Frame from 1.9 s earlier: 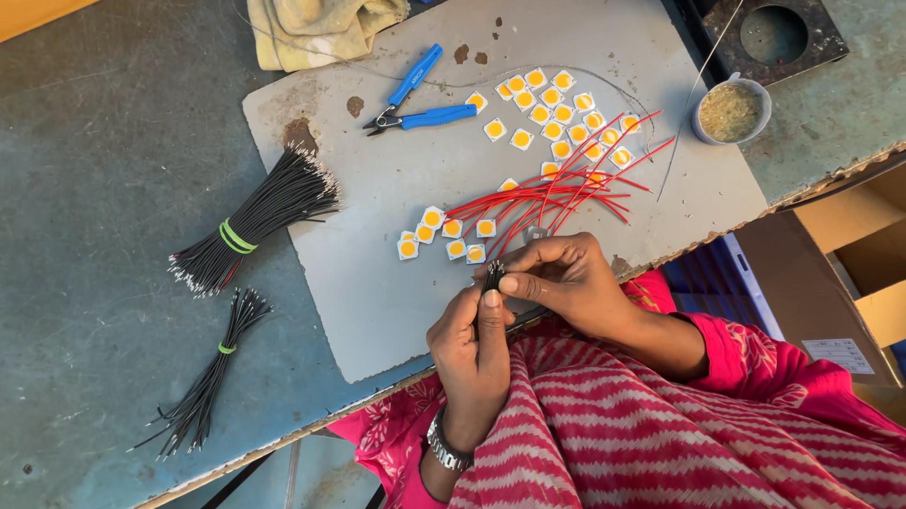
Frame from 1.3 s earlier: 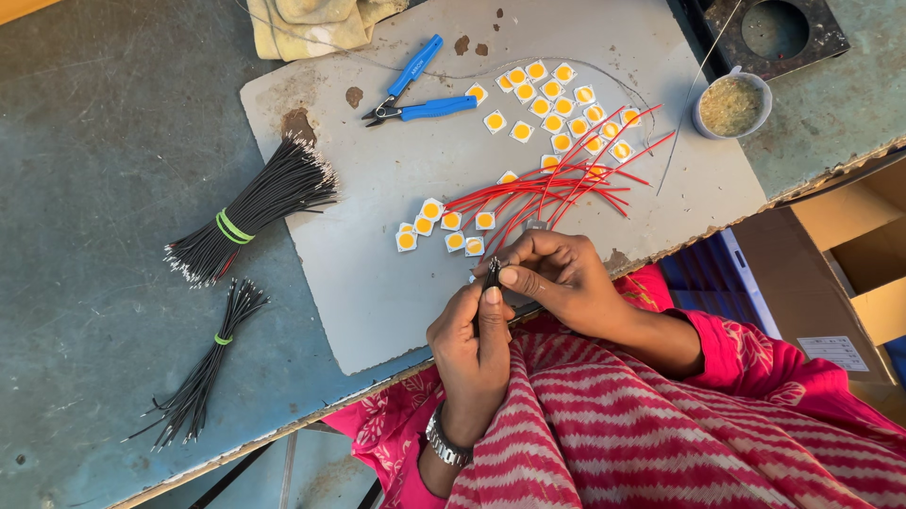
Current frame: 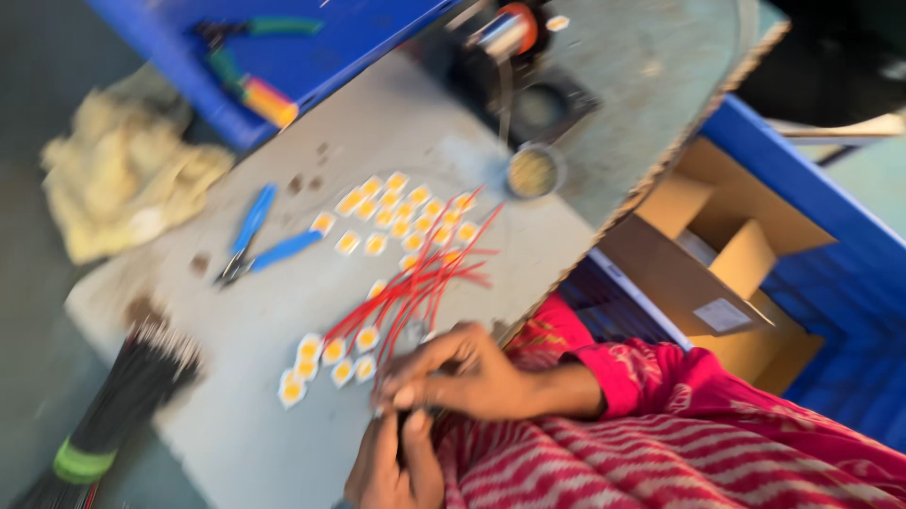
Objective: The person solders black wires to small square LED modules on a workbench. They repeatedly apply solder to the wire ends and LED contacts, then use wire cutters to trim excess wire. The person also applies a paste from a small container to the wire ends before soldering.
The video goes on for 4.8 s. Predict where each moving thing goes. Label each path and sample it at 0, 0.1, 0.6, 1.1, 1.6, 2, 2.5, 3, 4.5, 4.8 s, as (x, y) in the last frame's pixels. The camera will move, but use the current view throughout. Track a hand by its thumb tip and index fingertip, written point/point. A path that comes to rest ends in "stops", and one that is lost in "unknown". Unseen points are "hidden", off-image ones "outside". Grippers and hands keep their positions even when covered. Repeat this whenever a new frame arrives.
loose bunch of short black wires: (401, 431) (398, 423) (400, 411) (403, 396) (424, 402) (432, 413) (435, 409) (439, 402) stops
small blue cup of paste: (534, 173) (534, 173) (533, 177) (493, 247) (434, 343) (438, 358) (438, 371) (435, 375) (431, 373) (430, 359)
left hand: (410, 410)/(397, 390) (404, 414)/(393, 394) (356, 404)/(350, 398) (402, 406)/(407, 410) (425, 412)/(421, 443) (435, 418)/(427, 460) (437, 411)/(432, 448) (441, 405)/(436, 435) (439, 402)/(433, 435) (436, 405)/(431, 442)
right hand: (409, 395)/(397, 390) (411, 397)/(402, 394) (525, 220)/(553, 116) (501, 283)/(516, 187) (459, 358)/(467, 292) (462, 366)/(486, 313) (462, 374)/(488, 335) (462, 382)/(491, 340) (459, 381)/(479, 338) (455, 364)/(478, 319)

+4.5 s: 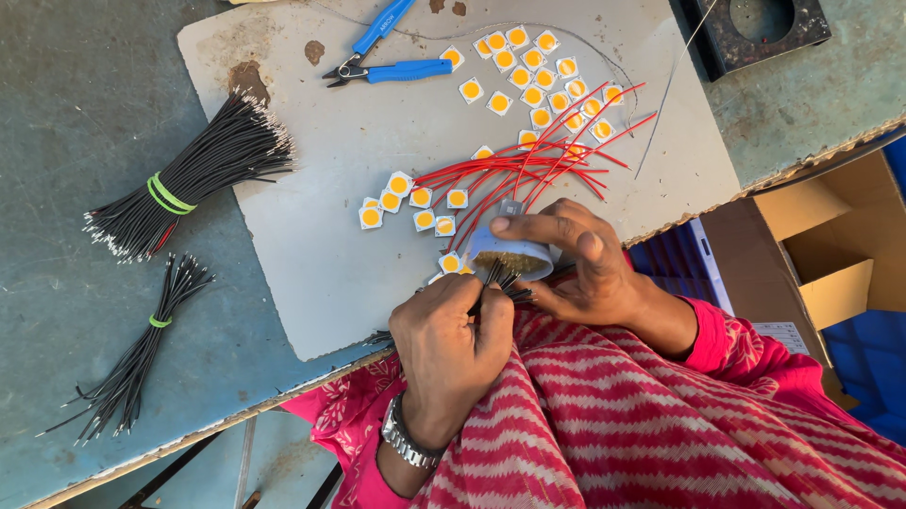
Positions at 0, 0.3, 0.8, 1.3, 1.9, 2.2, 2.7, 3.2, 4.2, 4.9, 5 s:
loose bunch of short black wires: (493, 286) (488, 285) (486, 287) (477, 294) (473, 283) (466, 283) (470, 294) (473, 297) (393, 315) (397, 331) (395, 331)
small blue cup of paste: (511, 253) (514, 240) (515, 242) (506, 260) (529, 234) (528, 259) (545, 231) (541, 242) (568, 218) stops
left hand: (492, 288)/(474, 314) (488, 289)/(469, 319) (486, 288)/(464, 318) (489, 283)/(464, 315) (475, 285)/(454, 319) (465, 280)/(456, 320) (478, 291)/(460, 318) (480, 295)/(458, 318) (408, 298)/(401, 314) (411, 315)/(402, 332) (412, 316)/(402, 334)
right hand: (510, 279)/(584, 237) (513, 263)/(591, 218) (515, 267)/(597, 222) (504, 284)/(575, 244) (526, 255)/(622, 208) (517, 275)/(614, 250) (540, 261)/(653, 199) (534, 276)/(648, 189) (557, 259)/(711, 153) (541, 263)/(715, 148) (540, 262)/(712, 151)

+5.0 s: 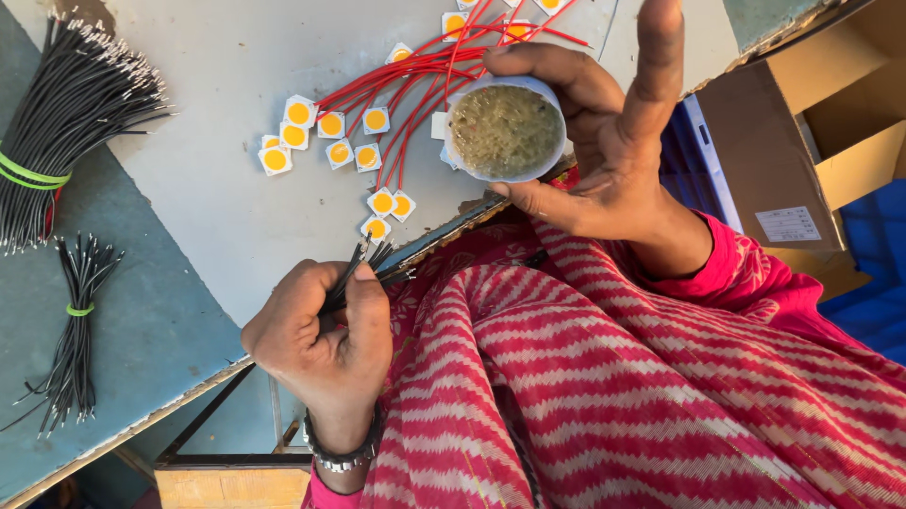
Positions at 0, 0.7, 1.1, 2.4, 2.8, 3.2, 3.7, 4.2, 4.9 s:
loose bunch of short black wires: (344, 283) (403, 245) (404, 248) (403, 252) (413, 251) (414, 252) (408, 250) (415, 249) (418, 248)
small blue cup of paste: (505, 130) (459, 194) (467, 195) (472, 193) (470, 209) (468, 210) (475, 188) (476, 192) (472, 203)
left hand: (359, 265)/(353, 284) (414, 235)/(403, 253) (418, 233)/(407, 249) (418, 238)/(407, 254) (430, 240)/(415, 256) (430, 240)/(415, 257) (426, 235)/(411, 235) (434, 230)/(411, 220) (439, 229)/(419, 221)
right hand: (499, 183)/(677, 4) (471, 232)/(529, 120) (477, 233)/(553, 133) (480, 232)/(559, 147) (479, 239)/(555, 165) (479, 233)/(551, 176) (483, 220)/(566, 146) (483, 224)/(568, 151) (481, 233)/(557, 174)

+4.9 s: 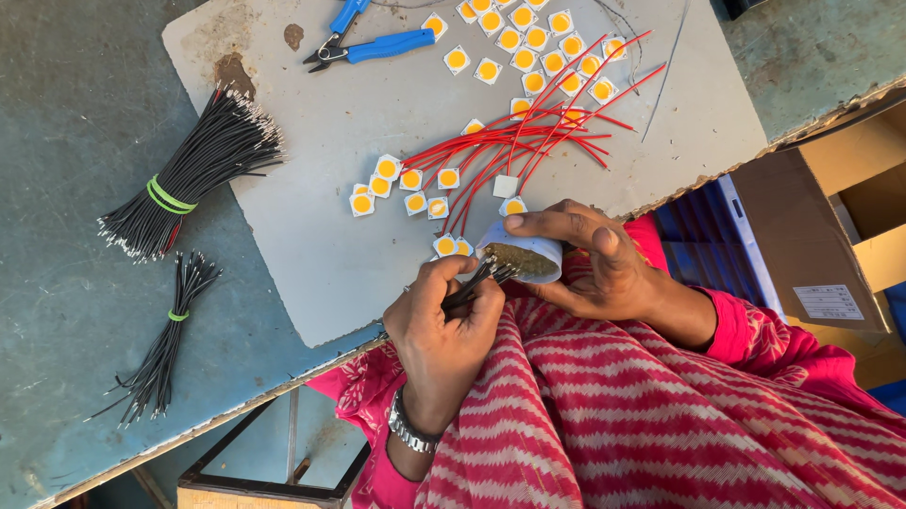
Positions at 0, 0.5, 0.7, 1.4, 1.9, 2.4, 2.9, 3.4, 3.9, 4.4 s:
small blue cup of paste: (520, 253) (536, 227) (543, 222) (541, 232) (535, 230) (523, 253) (530, 241) (529, 242) (532, 236) (530, 251)
left hand: (486, 274)/(469, 265) (486, 276)/(466, 270) (487, 277)/(473, 277) (488, 273)/(473, 274) (483, 273)/(467, 287) (486, 279)/(462, 301) (486, 281)/(463, 304) (488, 278)/(463, 303) (486, 273)/(465, 297) (494, 266)/(464, 293)
right hand: (522, 281)/(604, 233) (533, 256)/(633, 194) (537, 251)/(645, 190) (538, 260)/(645, 193) (532, 260)/(632, 193) (523, 274)/(612, 240) (530, 266)/(617, 226) (528, 265)/(613, 229) (530, 262)/(624, 217) (530, 271)/(622, 242)

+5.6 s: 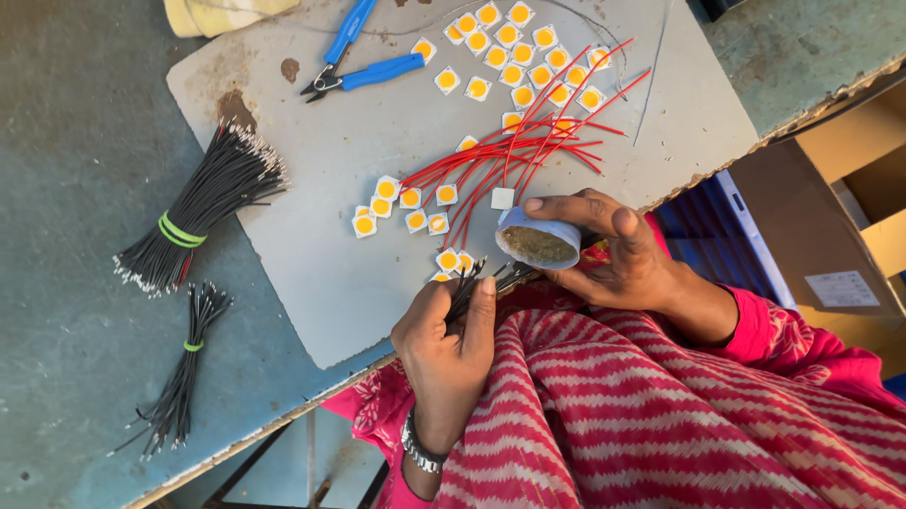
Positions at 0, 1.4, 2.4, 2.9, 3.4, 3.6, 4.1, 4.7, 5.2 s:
small blue cup of paste: (539, 239) (530, 257) (535, 242) (533, 244) (526, 260) (525, 261) (528, 257) (528, 261) (533, 253)
left hand: (486, 281)/(467, 306) (482, 293)/(461, 321) (486, 295)/(473, 307) (480, 299)/(462, 324) (483, 298)/(457, 326) (483, 297)/(461, 323) (484, 294)/(465, 320) stops
right hand: (542, 265)/(624, 214) (533, 275)/(611, 254) (539, 266)/(627, 223) (536, 268)/(620, 224) (524, 280)/(620, 246) (521, 277)/(620, 253) (522, 278)/(621, 247) (526, 283)/(620, 227) (527, 278)/(630, 215)

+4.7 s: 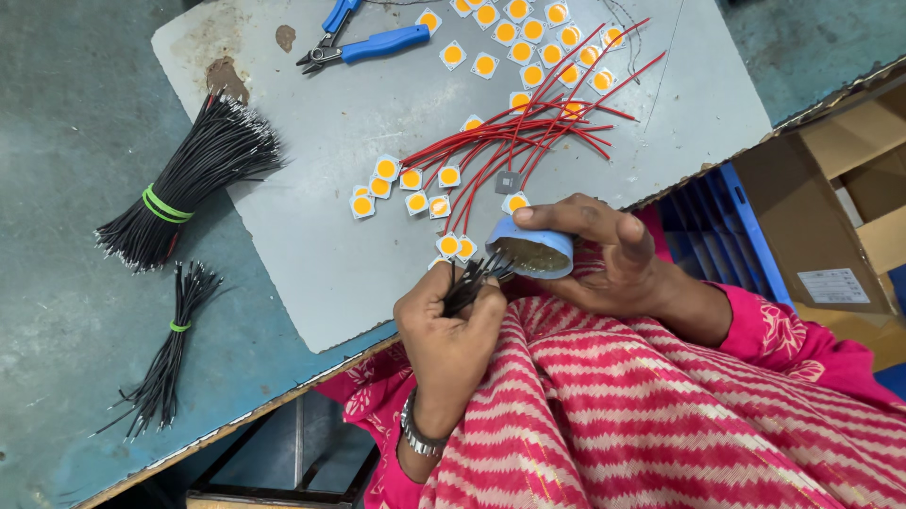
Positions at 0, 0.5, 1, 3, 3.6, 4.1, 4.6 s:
loose bunch of short black wires: (464, 288) (463, 290) (454, 292) (347, 260) (336, 258) (354, 295) (356, 308)
small blue cup of paste: (531, 247) (537, 239) (536, 235) (716, 47) stops
blue-handled soldering iron: hidden hidden hidden hidden (618, 135) (596, 141) (461, 201)
square white and yellow LED module: (362, 205) (362, 205) (362, 205) (362, 205) (387, 210) (396, 232) (401, 230)
left hand: (490, 282)/(467, 307) (489, 283)/(462, 311) (486, 282)/(465, 305) (366, 249)/(355, 235) (397, 248)/(394, 248) (432, 282)/(418, 290) (421, 297)/(413, 283)

